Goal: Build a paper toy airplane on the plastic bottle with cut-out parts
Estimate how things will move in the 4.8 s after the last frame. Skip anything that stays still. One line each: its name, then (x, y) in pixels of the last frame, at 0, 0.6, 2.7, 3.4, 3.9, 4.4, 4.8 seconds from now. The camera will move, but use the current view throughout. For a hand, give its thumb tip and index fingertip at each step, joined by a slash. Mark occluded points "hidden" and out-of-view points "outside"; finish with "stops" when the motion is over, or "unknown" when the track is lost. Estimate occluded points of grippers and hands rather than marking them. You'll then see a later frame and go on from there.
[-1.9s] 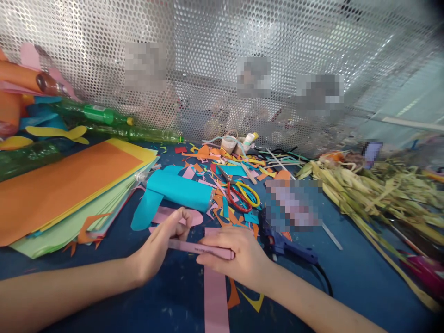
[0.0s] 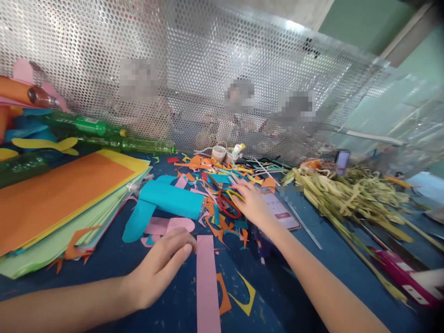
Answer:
pink paper strip: (207, 282) (207, 282) (199, 204) (197, 215) (203, 218) (208, 221) (204, 218)
red and yellow scissors: (226, 199) (228, 197) (233, 209) (228, 219) stops
left hand: (190, 241)/(195, 256) (198, 267)/(202, 233) (202, 182)/(206, 185) (207, 186)/(207, 194) (208, 191)/(207, 199) stops
right hand: (235, 195)/(232, 187) (226, 200)/(225, 196) (224, 205)/(221, 218) (218, 214)/(219, 228) (217, 213)/(218, 227) (219, 212)/(225, 232) (220, 211)/(229, 232)

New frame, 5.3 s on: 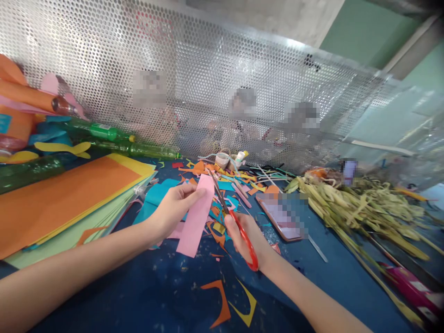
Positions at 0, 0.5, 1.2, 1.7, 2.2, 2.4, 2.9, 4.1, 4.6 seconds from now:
pink paper strip: (196, 216) (189, 212) (197, 203) (195, 183) (168, 191) (170, 194) (173, 199) (172, 191) (173, 176)
red and yellow scissors: (232, 221) (233, 220) (235, 218) (239, 229) (225, 237) (225, 237) (225, 235) (228, 230) (228, 229)
left hand: (207, 190)/(207, 199) (205, 187)/(207, 195) (205, 192)/(205, 190) (215, 208)/(214, 206) (200, 190)/(202, 204) (203, 194)/(204, 206) (204, 199)/(206, 212) (203, 196)/(203, 208) (200, 191)/(200, 201)
right hand: (222, 216)/(234, 233) (223, 214)/(238, 231) (227, 209)/(239, 232) (251, 225)/(234, 249) (227, 237)/(218, 254) (224, 237)/(214, 248) (223, 236)/(218, 248) (226, 230)/(225, 245) (222, 229)/(235, 244)

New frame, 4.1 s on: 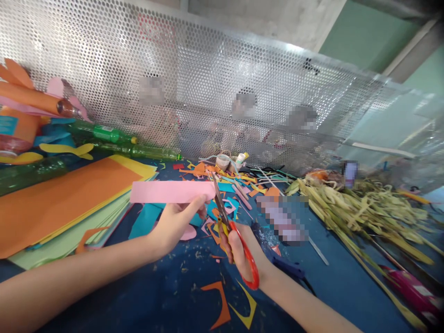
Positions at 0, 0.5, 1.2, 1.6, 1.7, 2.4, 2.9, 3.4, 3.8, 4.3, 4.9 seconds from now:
pink paper strip: (173, 191) (174, 177) (182, 177) (182, 174) (181, 172) (181, 169) (182, 168) (182, 169) (183, 170) (183, 171) (185, 174)
left hand: (204, 197)/(203, 209) (200, 192)/(201, 202) (197, 189)/(200, 195) (198, 185)/(202, 194) (199, 186)/(202, 194) (203, 192)/(203, 200) (202, 192)/(201, 201) (203, 193)/(203, 200) stops
right hand: (226, 230)/(225, 245) (222, 230)/(235, 245) (221, 231)/(236, 243) (220, 232)/(228, 248) (221, 231)/(223, 248) (222, 232)/(220, 245) (221, 232)/(219, 246) (220, 232)/(219, 246) (220, 233)/(219, 246) (220, 230)/(227, 245) (220, 229)/(232, 245)

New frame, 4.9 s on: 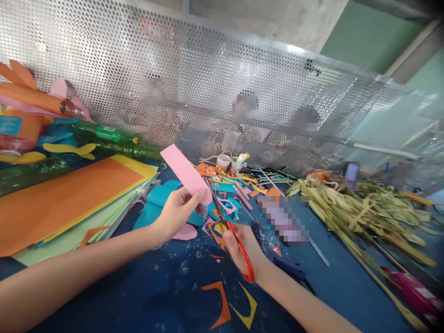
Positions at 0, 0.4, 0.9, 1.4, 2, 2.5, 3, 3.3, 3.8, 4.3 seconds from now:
pink paper strip: (187, 174) (205, 190) (202, 214) (190, 244) (206, 216) (209, 218) stops
red and yellow scissors: (227, 228) (242, 213) (238, 213) (239, 214) (227, 234) (226, 232) (228, 231) (228, 231) (228, 230) (231, 223)
left hand: (206, 191)/(206, 201) (218, 211)/(217, 218) (191, 171)/(212, 199) (214, 231)/(212, 238) (211, 192)/(211, 194) (213, 195)/(212, 194) (217, 197)/(213, 200) (216, 198)/(213, 199) (215, 197)/(213, 197) (213, 196)/(212, 196)
right hand: (221, 229)/(233, 245) (219, 219)/(234, 223) (225, 225)/(229, 222) (223, 224)/(226, 224) (227, 237)/(214, 245) (223, 236)/(219, 245) (224, 229)/(226, 250) (225, 227)/(227, 249) (224, 226)/(224, 249) (220, 223)/(225, 237)

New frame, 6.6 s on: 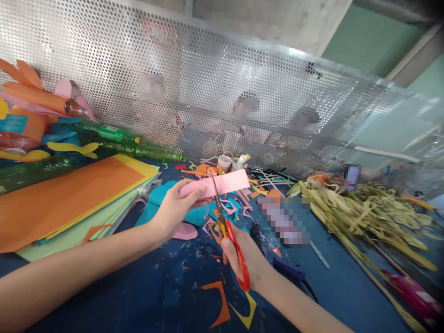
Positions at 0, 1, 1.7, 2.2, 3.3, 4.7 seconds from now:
pink paper strip: (214, 185) (214, 185) (203, 188) (205, 186) (201, 189) (206, 195)
red and yellow scissors: (226, 231) (227, 230) (228, 224) (226, 226) (227, 229) (226, 213)
left hand: (206, 188)/(200, 187) (208, 188)/(202, 188) (208, 189)/(208, 186) (207, 189)/(208, 186) (209, 190)/(210, 188) (212, 194)/(211, 194)
right hand: (218, 235)/(216, 240) (218, 230)/(219, 239) (222, 223)/(229, 240) (224, 223)/(224, 243) (226, 228)/(220, 250) (221, 217)/(222, 216)

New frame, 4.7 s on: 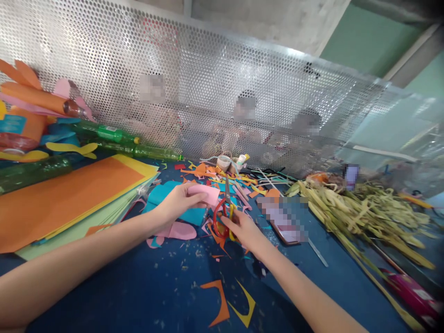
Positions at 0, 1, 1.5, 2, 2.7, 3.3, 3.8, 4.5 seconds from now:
pink paper strip: (205, 194) (212, 231) (208, 235) (218, 224) (190, 236) (192, 241) (193, 239) (193, 234)
rounded pink paper wing: (179, 231) (189, 234) (188, 228) (204, 248) (206, 260) (207, 261) (208, 262) (213, 251)
left hand: (211, 194)/(210, 194) (193, 236)/(189, 239) (173, 238)/(183, 232) (194, 250)/(202, 247) (189, 241)/(183, 243) (189, 245)/(188, 244) (190, 242)/(191, 242) (190, 235)/(191, 243)
right hand: (221, 216)/(221, 216) (212, 228)/(213, 226) (211, 229)/(208, 231) (220, 217)/(215, 217) (209, 254)/(202, 250) (206, 249)/(204, 249) (207, 248)/(205, 248) (253, 238)/(259, 228)

